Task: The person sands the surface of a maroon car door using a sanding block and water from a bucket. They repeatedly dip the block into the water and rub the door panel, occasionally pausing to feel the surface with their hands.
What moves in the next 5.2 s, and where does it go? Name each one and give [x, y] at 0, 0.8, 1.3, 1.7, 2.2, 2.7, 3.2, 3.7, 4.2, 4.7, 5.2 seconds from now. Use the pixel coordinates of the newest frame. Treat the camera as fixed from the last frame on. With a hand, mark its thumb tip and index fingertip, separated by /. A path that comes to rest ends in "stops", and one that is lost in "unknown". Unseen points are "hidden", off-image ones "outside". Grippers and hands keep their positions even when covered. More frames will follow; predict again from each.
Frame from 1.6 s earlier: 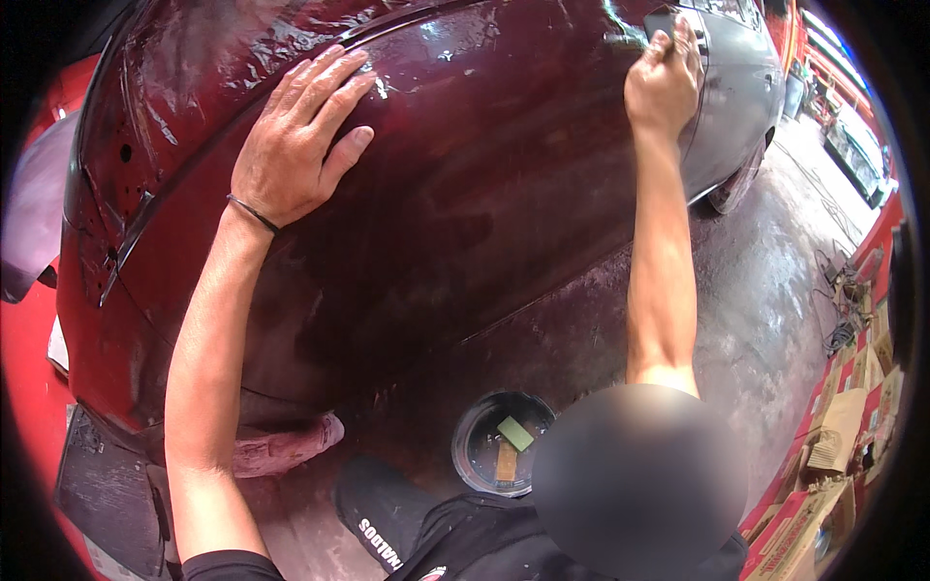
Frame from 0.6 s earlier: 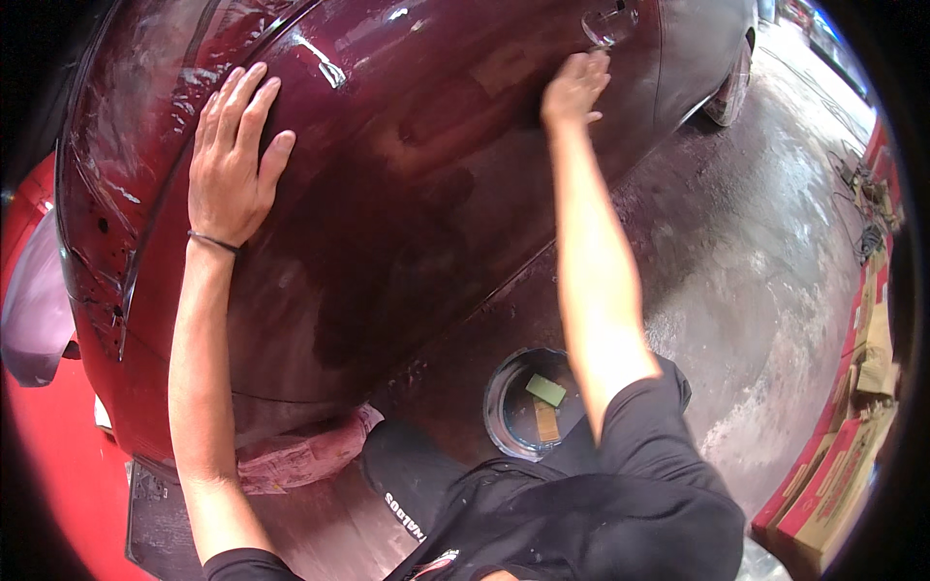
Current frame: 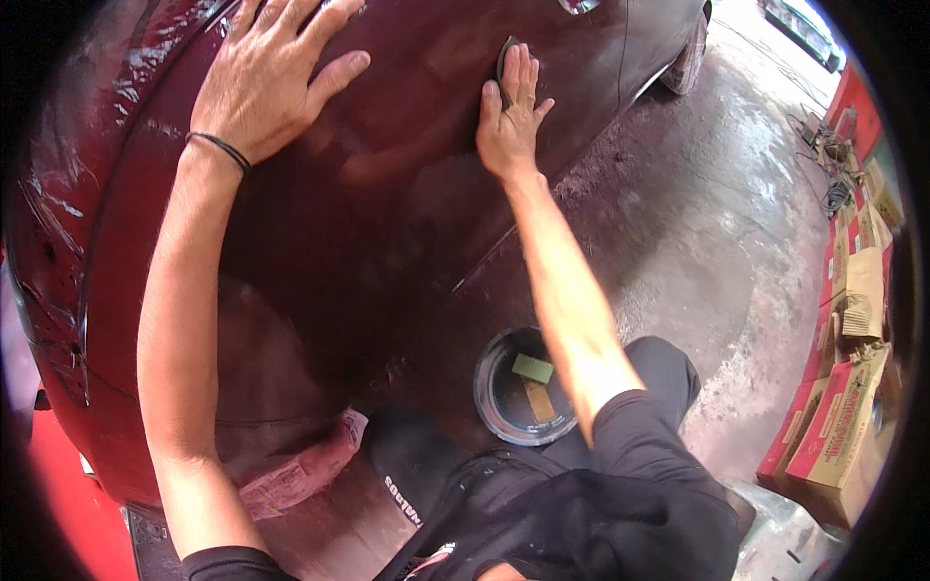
sanding block wrapped in dark sandpaper: [509, 64] [490, 117] [495, 130] [484, 156] [475, 199] [482, 211] [540, 151] [547, 119] [529, 97] [538, 72] [521, 53]
left hand: [353, 61]/[346, 2] [354, 58]/outside unknown
right hand: [486, 90]/[512, 57] [465, 141]/[496, 108] [471, 150]/[502, 117] [469, 158]/[500, 129] [463, 195]/[492, 167] [469, 212]/[498, 184] [532, 149]/[551, 133] [542, 118]/[558, 102] [514, 108]/[539, 78] [513, 88]/[542, 60] [503, 66]/[526, 34]

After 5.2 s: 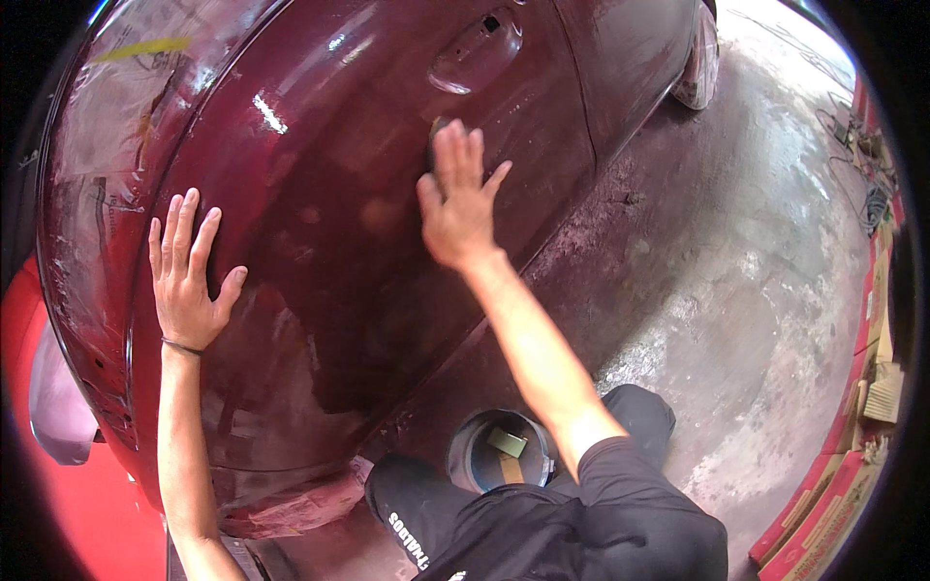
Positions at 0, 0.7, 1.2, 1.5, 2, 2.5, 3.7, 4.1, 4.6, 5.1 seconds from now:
sanding block wrapped in dark sandpaper: [445, 144] [551, 46] [432, 22] outside outside [244, 179] [538, 440] [340, 135] [300, 42] [320, 28]
left hand: [235, 262]/[214, 204] [241, 262]/[222, 205] [246, 264]/[225, 207] [248, 263]/[227, 207] [247, 264]/[226, 205] [224, 247]/[206, 199] [201, 219]/[199, 187] [177, 328]/[161, 303] [180, 322]/[148, 293] [173, 322]/[147, 291]
right hand: [425, 166]/[448, 117] [533, 46]/[552, 30] [421, 35]/outside outside outside [253, 192]/[232, 139] [530, 437]/[538, 430] [302, 184]/[310, 120] [258, 66]/[289, 14] [275, 46]/outside

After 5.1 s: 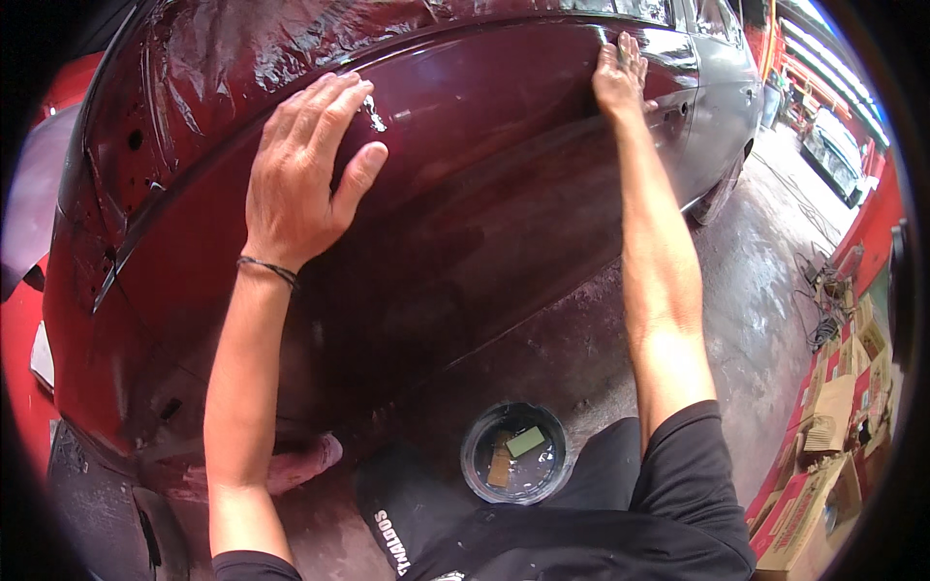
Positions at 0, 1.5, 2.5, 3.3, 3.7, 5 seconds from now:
sanding block wrapped in dark sandpaper: [613, 52] [496, 461] [492, 323] [456, 224] [542, 186] [593, 159]
left hand: [375, 140]/[369, 84] [475, 193]/[480, 143] [496, 323]/[509, 288] [458, 251]/[499, 214] [537, 223]/[563, 189] [583, 194]/[606, 173]
right hand: [586, 34]/[603, 15] [494, 466]/[489, 453] [535, 360]/[535, 348] [533, 364]/[534, 345] [549, 355]/[553, 332] [543, 367]/[543, 343]

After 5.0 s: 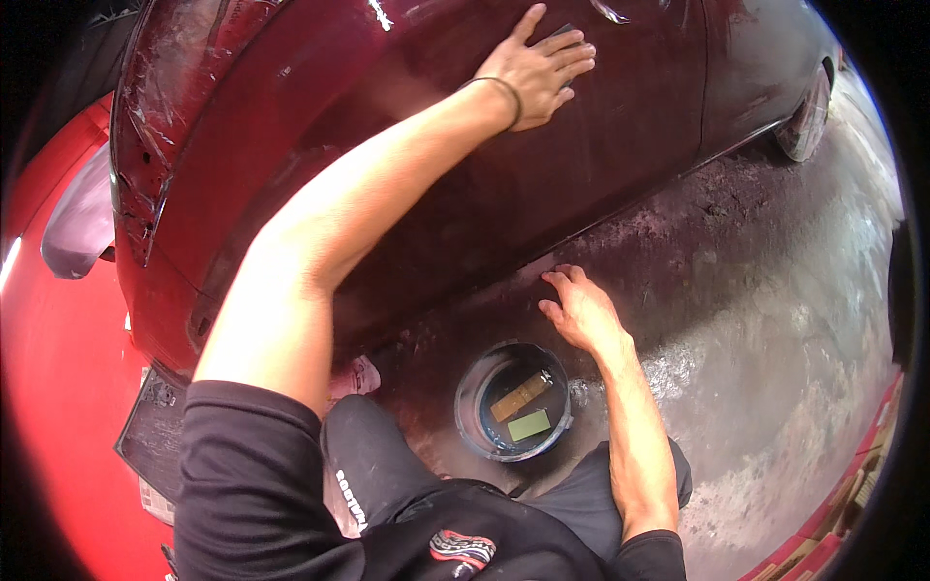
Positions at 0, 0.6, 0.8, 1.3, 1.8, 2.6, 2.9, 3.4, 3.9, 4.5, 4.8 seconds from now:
sanding block wrapped in dark sandpaper: [561, 49] [588, 76] [546, 89] [508, 106] [469, 125] [591, 167] [422, 274] [560, 178] [562, 155] [563, 120] [458, 164]
left hand: [559, 92]/[587, 63] [579, 114]/[609, 90] [546, 133]/[575, 101] [543, 37]/[567, 4] [469, 164]/[503, 132] [582, 198]/[603, 176] [434, 292]/[460, 267] [554, 211]/[578, 184] [549, 185]/[577, 166] [554, 150]/[584, 126] [462, 192]/[496, 163]
right hand: [548, 304]/[553, 276] [550, 306]/[557, 280] [550, 307]/[554, 283] [555, 307]/[558, 280] [562, 306]/[566, 277] [567, 316]/[571, 285] [580, 314]/[582, 284] [557, 325]/[561, 298] [556, 335]/[562, 307] [544, 336]/[552, 309] [548, 335]/[554, 309]

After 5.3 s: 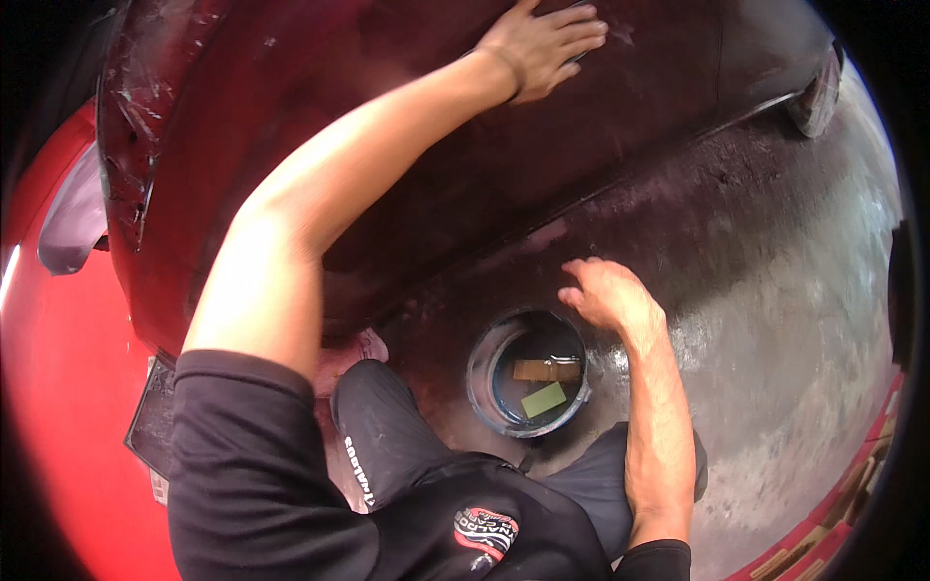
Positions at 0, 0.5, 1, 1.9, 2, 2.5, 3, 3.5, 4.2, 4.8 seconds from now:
sanding block wrapped in dark sandpaper: [573, 35] outside [316, 114] [554, 80] [581, 81] [620, 112] [546, 171] [517, 347] [537, 368] [600, 236]
left hand: [560, 69]/[587, 40] [527, 17]/outside [345, 139]/[363, 89] [638, 72]/[651, 44] [581, 113]/[607, 89] [608, 146]/[627, 123] [542, 200]/[569, 175] [524, 359]/[535, 337] [530, 342]/[546, 361] [594, 194]/[587, 177]
right hand: [568, 295]/[572, 269] [578, 296]/[581, 269] [594, 293]/[597, 268] [567, 298]/[571, 271] [587, 298]/[592, 273] [577, 308]/[590, 295] [569, 300]/[579, 280] [570, 319]/[578, 298] [548, 351]/[569, 333] [630, 224]/[609, 211]

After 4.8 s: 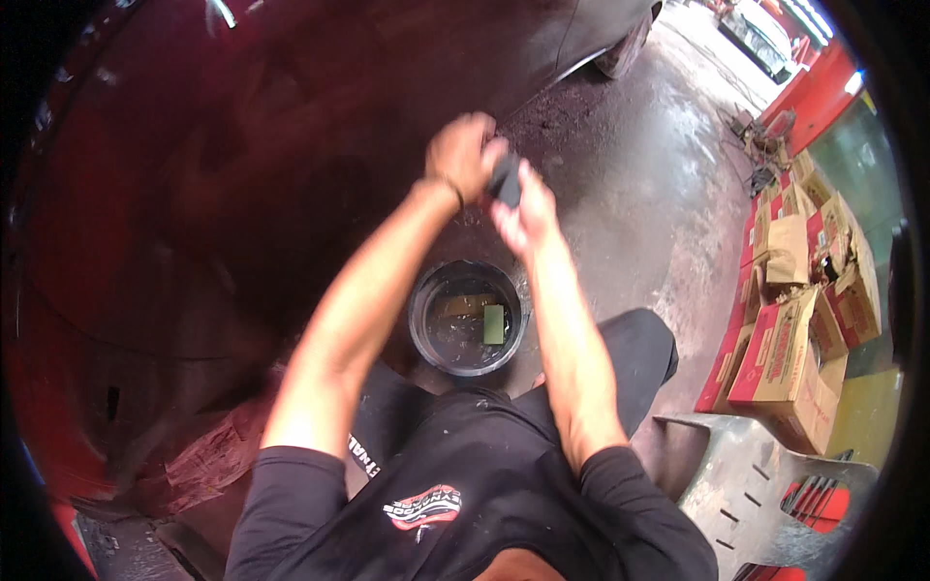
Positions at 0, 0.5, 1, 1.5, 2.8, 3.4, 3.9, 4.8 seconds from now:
sanding block wrapped in dark sandpaper: [504, 179] [428, 40] [493, 24] [523, 19] outside outside outside outside
left hand: [502, 146]/[489, 135] outside outside unknown
right hand: [523, 165]/[501, 160] [402, 55]/[439, 28] [478, 22]/[504, 10] [510, 13]/[534, 5] outside outside outside outside

